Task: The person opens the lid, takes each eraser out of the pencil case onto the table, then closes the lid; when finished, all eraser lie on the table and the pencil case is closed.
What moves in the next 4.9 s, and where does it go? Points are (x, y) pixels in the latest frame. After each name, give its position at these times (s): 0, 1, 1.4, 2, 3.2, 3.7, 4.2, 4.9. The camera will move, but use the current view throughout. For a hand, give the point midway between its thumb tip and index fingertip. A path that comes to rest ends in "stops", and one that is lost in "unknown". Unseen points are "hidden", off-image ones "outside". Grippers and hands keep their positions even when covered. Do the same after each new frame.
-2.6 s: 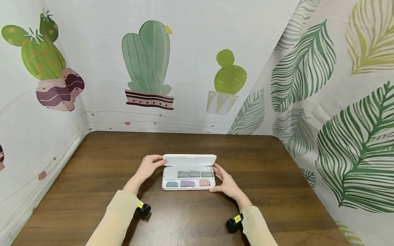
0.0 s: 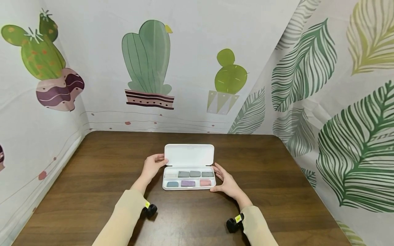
white eraser: (172, 174) (172, 174) (174, 175) (174, 174) (175, 174) (171, 167) (160, 170) (159, 174)
left hand: (167, 158) (175, 173) (178, 175) (178, 176) (178, 175) (175, 166) (164, 170) (163, 174)

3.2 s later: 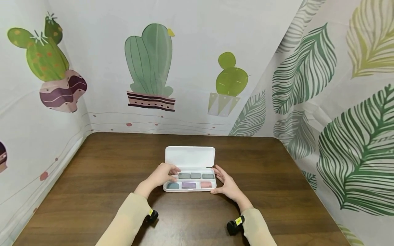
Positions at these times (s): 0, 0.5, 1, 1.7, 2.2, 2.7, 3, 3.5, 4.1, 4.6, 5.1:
white eraser: (175, 175) (172, 168) (161, 171) (160, 175) (159, 175) (160, 174) (160, 174) (159, 174) stops
left hand: (179, 177) (176, 168) (165, 171) (164, 175) (164, 173) (165, 172) (165, 172) (172, 169) (184, 175) (186, 176) (188, 176)

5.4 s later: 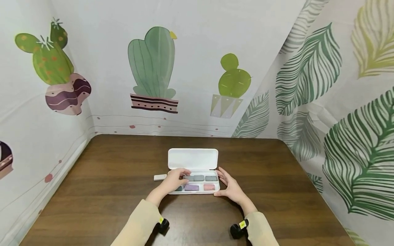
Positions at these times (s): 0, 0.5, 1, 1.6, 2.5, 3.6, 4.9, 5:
gray eraser: (188, 178) (188, 178) (187, 176) (159, 173) (141, 178) (146, 176) stops
left hand: (190, 177) (190, 179) (189, 176) (159, 172) (141, 177) (147, 175) (176, 172) (181, 174)

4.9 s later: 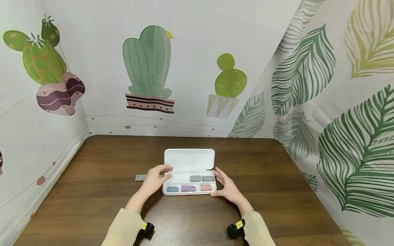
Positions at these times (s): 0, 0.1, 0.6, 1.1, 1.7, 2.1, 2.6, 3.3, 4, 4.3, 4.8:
gray eraser: (195, 178) (195, 178) (195, 178) (195, 178) (197, 178) (197, 179) (197, 178) (197, 179) (191, 177) (178, 175) (150, 174)
left hand: (172, 172) (178, 174) (192, 179) (197, 179) (198, 177) (199, 177) (199, 178) (199, 179) (193, 177) (179, 175) (151, 173)

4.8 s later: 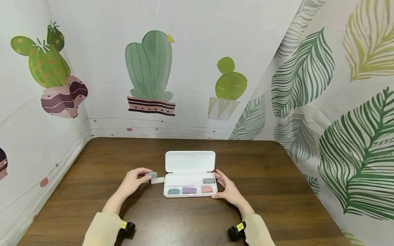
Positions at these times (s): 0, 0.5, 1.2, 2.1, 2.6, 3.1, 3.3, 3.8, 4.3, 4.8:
gray eraser: (151, 176) (134, 178) (131, 181) stops
left hand: (152, 174) (134, 176) (132, 180) (131, 179) (134, 172) (164, 173) (177, 174) (203, 181) (212, 181) (212, 180)

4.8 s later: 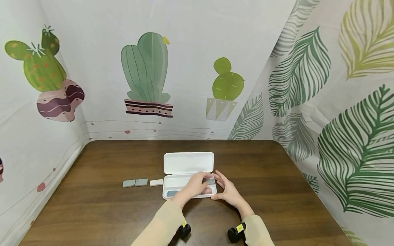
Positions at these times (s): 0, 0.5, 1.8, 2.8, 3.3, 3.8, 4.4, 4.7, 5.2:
gray eraser: (210, 182) (209, 181) (198, 178) (155, 184) stops
left hand: (211, 181) (211, 181) (200, 178) (157, 182) (156, 188) (156, 187) (155, 186) (156, 186) (163, 186)

